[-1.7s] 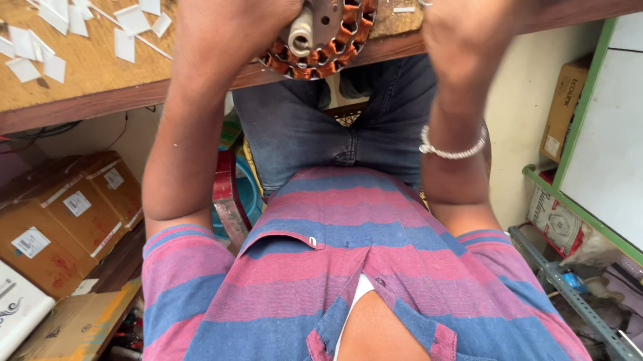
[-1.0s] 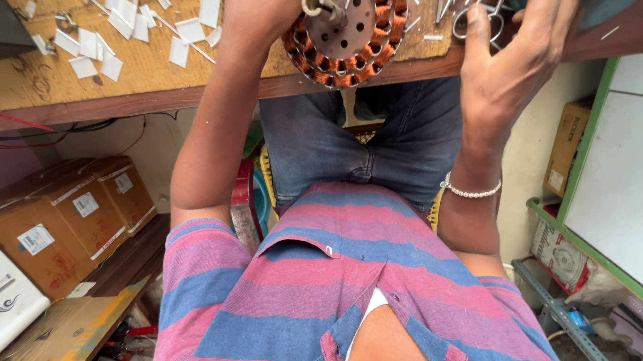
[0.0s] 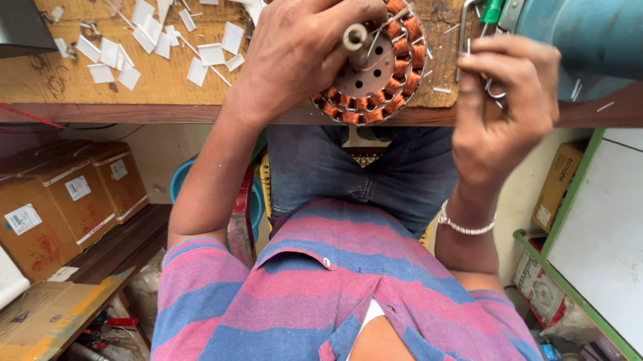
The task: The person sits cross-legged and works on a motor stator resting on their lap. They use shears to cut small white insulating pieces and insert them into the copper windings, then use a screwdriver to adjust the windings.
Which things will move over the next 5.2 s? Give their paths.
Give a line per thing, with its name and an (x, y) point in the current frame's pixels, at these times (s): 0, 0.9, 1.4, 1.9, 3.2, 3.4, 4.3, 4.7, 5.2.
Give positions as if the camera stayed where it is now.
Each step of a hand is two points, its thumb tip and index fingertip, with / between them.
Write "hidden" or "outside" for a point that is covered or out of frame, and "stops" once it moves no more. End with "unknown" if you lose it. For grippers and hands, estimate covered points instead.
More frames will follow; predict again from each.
motor stator with copper windings: (364, 60) (359, 78) (355, 83) (356, 83) (363, 76) (360, 75) stops
steel scissors: (505, 22) (505, 22) hidden hidden (492, 82) (492, 86) (402, 165) (406, 160) (409, 157)
left hand: (343, 34)/(373, 7) (349, 88)/(351, 62) (358, 110)/(366, 94) (361, 112)/(364, 95) (381, 105)/(383, 81) (380, 106)/(382, 82) (371, 121)/(370, 94) stops
right hand: (467, 65)/(470, 64) (476, 102)/(496, 94) (415, 71)/(432, 58) (409, 84)/(421, 65) (483, 121)/(509, 99) (475, 143)/(521, 100) (417, 241)/(376, 198) (417, 231)/(377, 194) (421, 231)/(384, 195)

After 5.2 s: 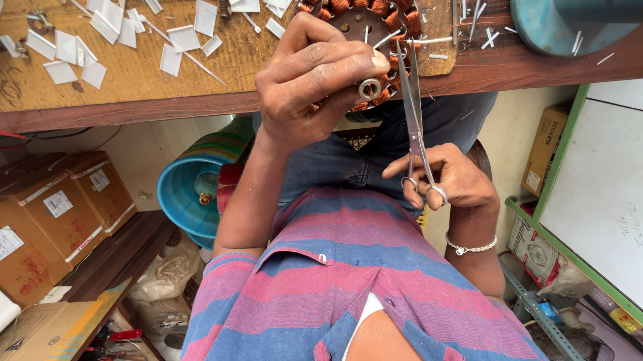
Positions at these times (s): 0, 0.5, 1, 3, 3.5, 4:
motor stator with copper windings: (360, 48) (357, 50) (353, 55) (340, 89) (338, 94) (327, 92)
steel scissors: (415, 132) (415, 126) (414, 125) hidden (484, 29) (484, 29)
right hand: (434, 207)/(390, 174) (432, 203)/(392, 170) (420, 197)/(399, 173) (405, 66)/(397, 59) (406, 66)/(389, 70) (487, 52)/(508, 9)

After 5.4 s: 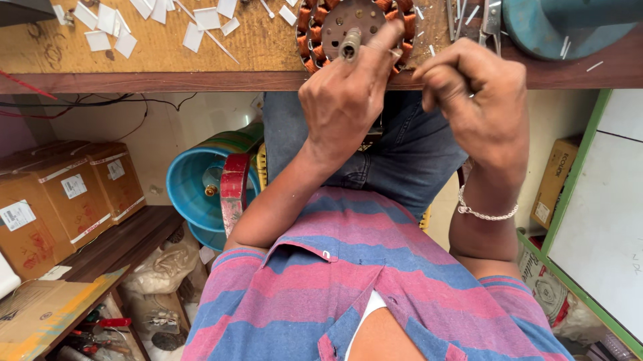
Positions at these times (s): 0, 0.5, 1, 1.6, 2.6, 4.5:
motor stator with copper windings: (356, 28) (349, 44) (351, 44) (350, 48) (348, 38) (353, 30)
left hand: (389, 57)/(393, 25) (332, 71)/(312, 39) (312, 51)/(308, 41) (332, 62)/(327, 41) (340, 105)/(353, 87) outside
right hand: (432, 62)/(428, 68) (390, 70)/(410, 47) (395, 46)/(400, 42) (428, 77)/(430, 70) (360, 101)/(364, 89) (368, 79)/(380, 76)

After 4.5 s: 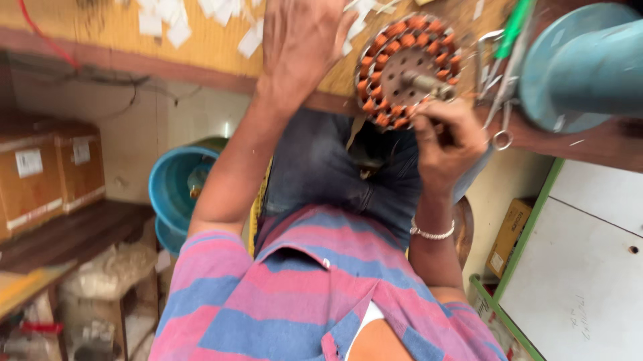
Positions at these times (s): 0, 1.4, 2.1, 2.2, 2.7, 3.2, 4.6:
motor stator with copper windings: (408, 72) (408, 74) (410, 72) (410, 72) (406, 77) (406, 86) (405, 90)
left hand: (346, 18)/outside (375, 115)/(381, 98) (377, 118)/(382, 103) (378, 119)/(383, 104) (378, 115)/(382, 101) (379, 104)/(383, 91) (379, 109)/(383, 99)
right hand: (412, 113)/(422, 113) (400, 124)/(408, 120) (392, 125)/(403, 119) (392, 122)/(402, 117) (405, 118)/(412, 115) (404, 112)/(411, 105) (405, 112)/(409, 114)

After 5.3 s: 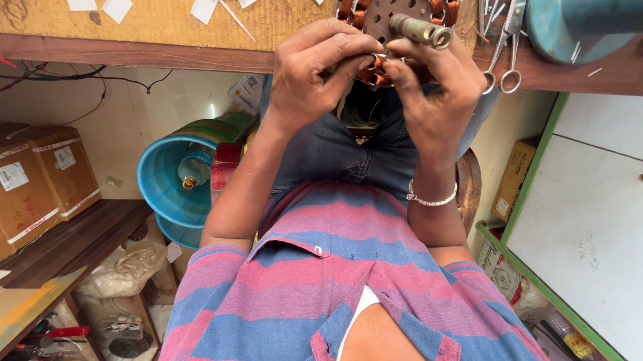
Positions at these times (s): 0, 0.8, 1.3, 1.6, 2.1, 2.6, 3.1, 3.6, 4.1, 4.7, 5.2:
motor stator with copper windings: (397, 25) (403, 12) (404, 9) (408, 10) (400, 10) (395, 17) (372, 53) (384, 53) outside (408, 37) (412, 61)
small white insulating sleeve: (380, 55) (386, 55) (386, 56) (391, 59) (388, 59) (386, 67) (402, 49) (399, 55) hidden hidden hidden
left hand: (369, 57)/(373, 43) (368, 63)/(377, 44) (369, 55)/(381, 39) (379, 59)/(388, 43) (372, 62)/(384, 45) (370, 68)/(379, 54) (359, 64)/(353, 45) (380, 50)/(367, 47) (410, 40)/(405, 22) unknown
right hand: (387, 59)/(400, 40) (395, 61)/(408, 46) (393, 59)/(406, 44) (395, 67)/(409, 47) (388, 68)/(401, 50) (384, 69)/(396, 51) (415, 61)/(422, 61) (417, 65)/(422, 52) (403, 71)/(424, 51) (463, 26)/(472, 53) (439, 44)/(437, 58)

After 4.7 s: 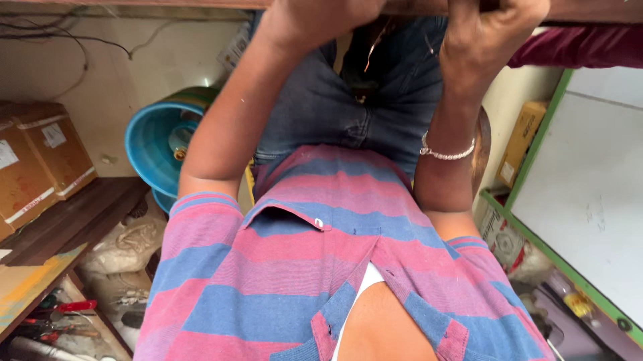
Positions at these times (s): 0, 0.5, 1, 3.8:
motor stator with copper windings: outside (409, 7) outside hidden
right hand: outside outside/(436, 3) outside unknown

